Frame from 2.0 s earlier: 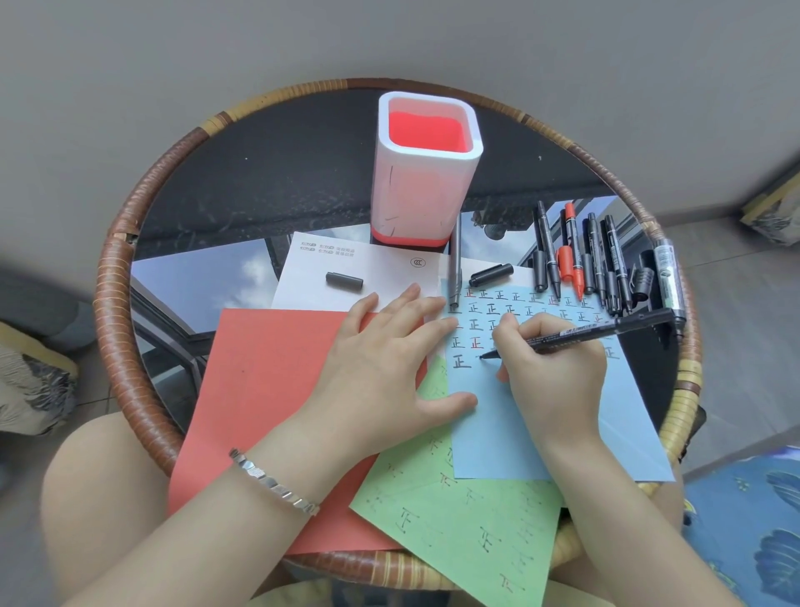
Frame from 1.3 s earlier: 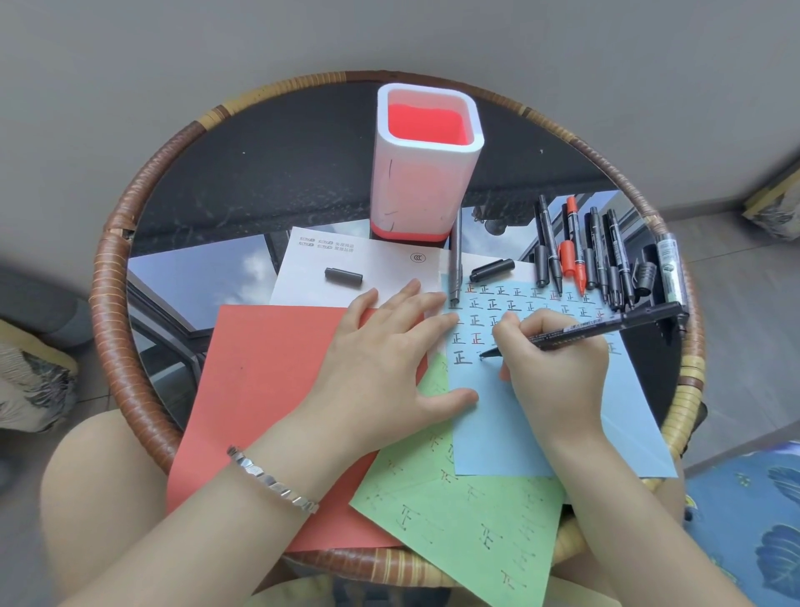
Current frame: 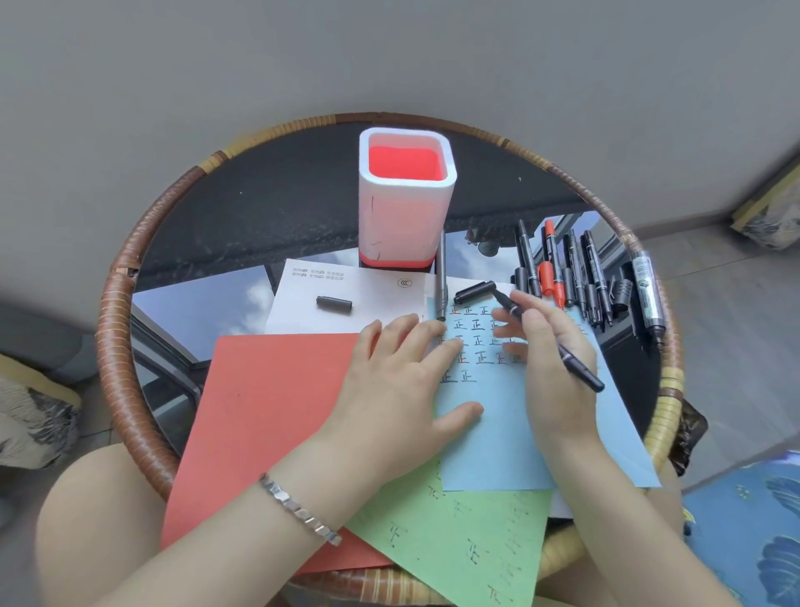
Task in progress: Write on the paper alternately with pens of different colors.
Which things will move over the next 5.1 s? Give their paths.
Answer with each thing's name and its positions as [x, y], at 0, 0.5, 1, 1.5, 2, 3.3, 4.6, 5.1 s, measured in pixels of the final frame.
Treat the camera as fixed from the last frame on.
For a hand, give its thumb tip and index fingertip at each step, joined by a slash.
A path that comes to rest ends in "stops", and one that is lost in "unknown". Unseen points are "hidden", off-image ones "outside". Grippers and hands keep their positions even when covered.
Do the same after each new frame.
thin black marker pen: [548, 340] [502, 263] [499, 275] stops
thin black marker pen: [529, 259] [529, 259] [526, 269] [600, 299] [583, 367] [580, 360] [575, 360] [581, 357]
right hand: [527, 308]/[509, 292] [532, 275]/[497, 251] [529, 253]/[527, 239] [551, 283]/[566, 304] [487, 324]/[500, 351] [509, 336]/[521, 371] [506, 355]/[524, 381] [509, 337]/[521, 370]

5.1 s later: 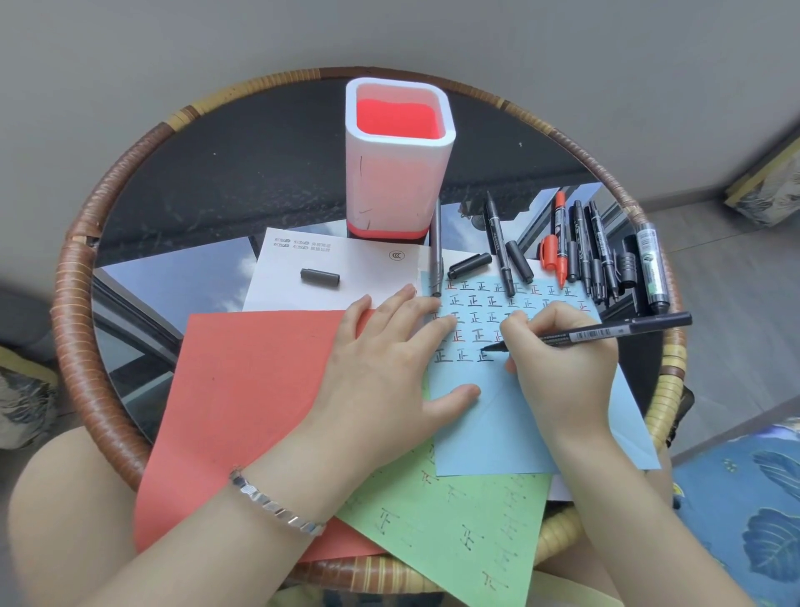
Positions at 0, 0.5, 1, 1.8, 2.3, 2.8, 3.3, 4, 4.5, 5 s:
thin black marker pen: [588, 333] [616, 339] [587, 263] [519, 248] stops
red marker pen: [561, 239] [561, 239] [561, 239] [559, 234] [472, 261] [463, 263] [459, 260] [767, 295] [640, 327] [621, 332]
left hand: [481, 385]/[456, 328] [482, 386]/[457, 326] [483, 384]/[460, 316] [483, 384]/[464, 307] [486, 386]/[466, 312] [479, 389]/[461, 339] [473, 389]/[468, 354] [480, 393]/[453, 364] [489, 418]/[514, 387] [493, 418]/[518, 387]
right hand: [510, 311]/[522, 346] [529, 298]/[544, 335] [587, 281]/[568, 265] [554, 225]/[548, 212] [560, 250]/[550, 238] [451, 244]/[490, 266] [459, 260]/[474, 283] [673, 266]/[679, 331] [537, 291]/[558, 315] [536, 314]/[554, 342]

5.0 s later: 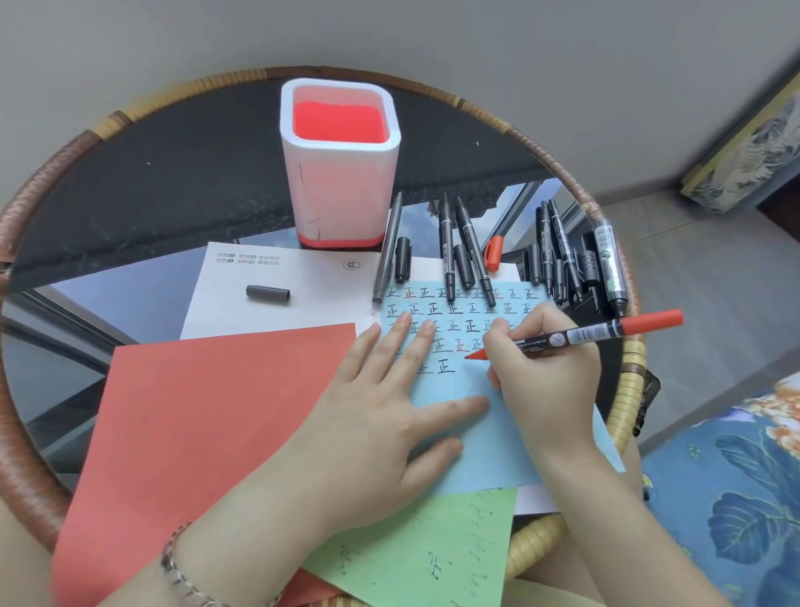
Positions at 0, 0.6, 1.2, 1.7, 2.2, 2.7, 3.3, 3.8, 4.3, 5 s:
red marker pen: [576, 335] [565, 333] [570, 334] [566, 336] [579, 333] [577, 350] [531, 249] [511, 256] stops
thin black marker pen: [546, 248] [546, 248] [546, 248] [546, 248] [546, 248] [546, 248] [551, 246] [553, 245] [571, 241] [604, 339]
left hand: [455, 431]/[480, 395] [455, 430]/[480, 394] [455, 429]/[480, 394] [456, 429]/[480, 394] [453, 432]/[478, 397] [477, 419]/[462, 299] [474, 410]/[442, 351] stops
right hand: [494, 319]/[512, 349] [484, 319]/[505, 350] [489, 327]/[513, 352] [484, 330]/[509, 357] [502, 332]/[529, 359] [520, 285]/[518, 300] [556, 259]/[520, 238] [555, 230]/[543, 219] [547, 222]/[533, 230] [511, 295]/[527, 354]

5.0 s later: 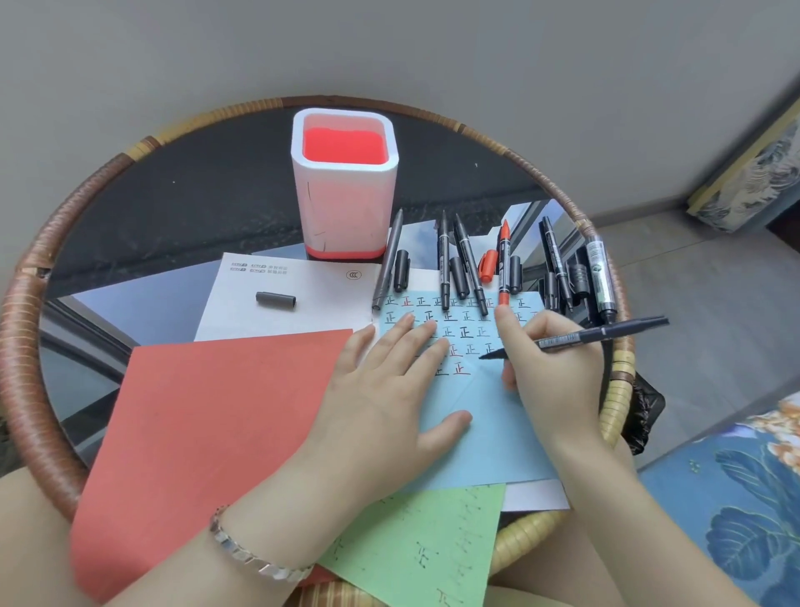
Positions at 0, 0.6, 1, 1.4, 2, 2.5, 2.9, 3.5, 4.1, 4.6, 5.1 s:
thin black marker pen: [575, 338] [569, 343] [573, 341] [571, 343] [569, 342] [576, 341] [589, 338] [561, 265] [529, 275] stops
thin black marker pen: [556, 262] [556, 262] [556, 262] [556, 262] [556, 262] [556, 262] [556, 262] [553, 257] [550, 252] [636, 262] [603, 336]
left hand: [467, 412]/[440, 352] [468, 411]/[441, 353] [469, 409]/[441, 352] [468, 411]/[440, 351] [468, 409]/[441, 351] [469, 410]/[441, 351] [469, 410]/[453, 356] [479, 405]/[454, 368] [483, 405]/[460, 357] stops
right hand: [502, 304]/[517, 359] [502, 322]/[510, 363] [509, 325]/[517, 363] [504, 341]/[520, 369] [500, 337]/[511, 366] [508, 343]/[522, 367] [512, 298]/[527, 338] [583, 294]/[544, 259] [556, 255]/[558, 244] [567, 262]/[573, 283] [516, 304]/[531, 353]

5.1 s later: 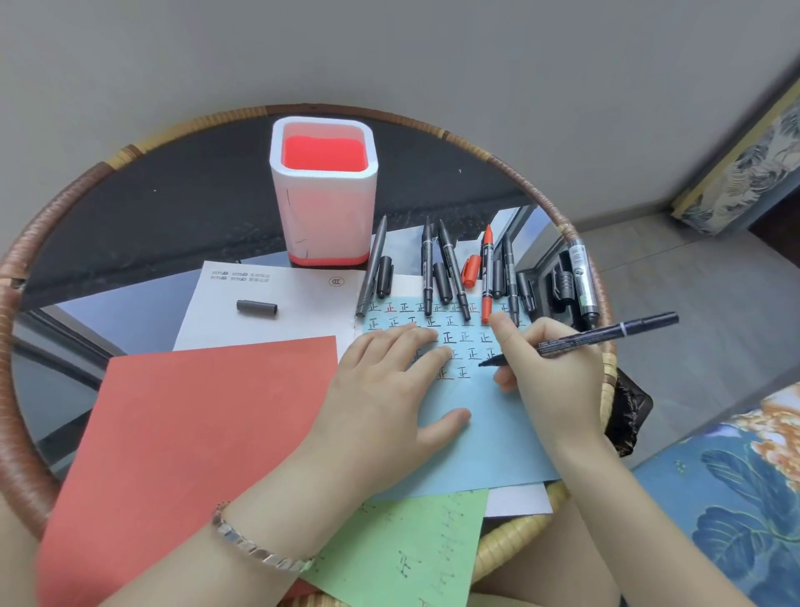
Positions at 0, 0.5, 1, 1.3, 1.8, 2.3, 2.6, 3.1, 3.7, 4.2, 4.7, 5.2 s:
thin black marker pen: [580, 339] [573, 343] [566, 342] [571, 342] [567, 342] [563, 345] [558, 347] [598, 351] [571, 297] [560, 289] stops
thick silver-barrelled marker: [584, 283] [584, 283] [584, 283] [584, 283] [584, 283] [584, 283] [584, 283] [584, 283] [584, 283] [593, 273] [600, 259] [636, 334]
right hand: [496, 309]/[512, 357] [502, 326]/[508, 364] [497, 329]/[504, 365] [503, 329]/[509, 364] [503, 344]/[508, 368] [499, 343]/[505, 372] [495, 347]/[501, 376] [527, 309]/[537, 348] [594, 311]/[554, 284] [591, 284]/[589, 262] [569, 279]/[556, 272] [545, 293]/[527, 314]

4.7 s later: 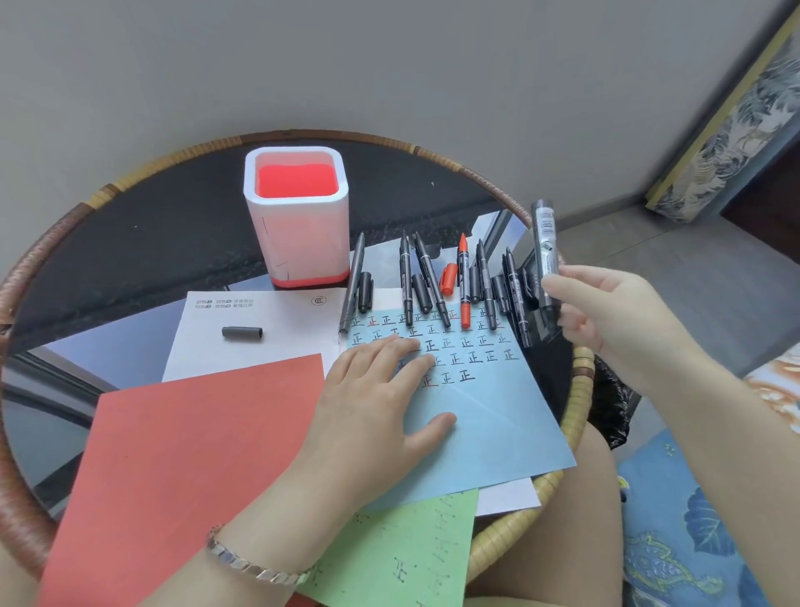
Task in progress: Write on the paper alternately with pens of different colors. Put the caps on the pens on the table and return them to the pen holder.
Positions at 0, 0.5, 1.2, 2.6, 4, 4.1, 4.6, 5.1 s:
thick silver-barrelled marker: [546, 263] [571, 331] [557, 339] [599, 331] [454, 374] [521, 329] [464, 348] [464, 358]
large black marker cap: [531, 288] [531, 288] [531, 288] [531, 288] [355, 339] [341, 350] [348, 373] [383, 380]
left hand: [451, 411]/[429, 368] [450, 412]/[434, 366] [450, 413]/[434, 370] [447, 413]/[433, 369] [378, 335]/[376, 324] [363, 349]/[354, 335] [364, 380]/[369, 363] [409, 392]/[397, 385]
right hand: [538, 279]/[526, 273] [513, 296]/[500, 316] [500, 335]/[518, 366] [549, 277]/[547, 256] [394, 367]/[403, 319] [493, 280]/[457, 296] [446, 326]/[432, 343] [468, 314]/[430, 366]

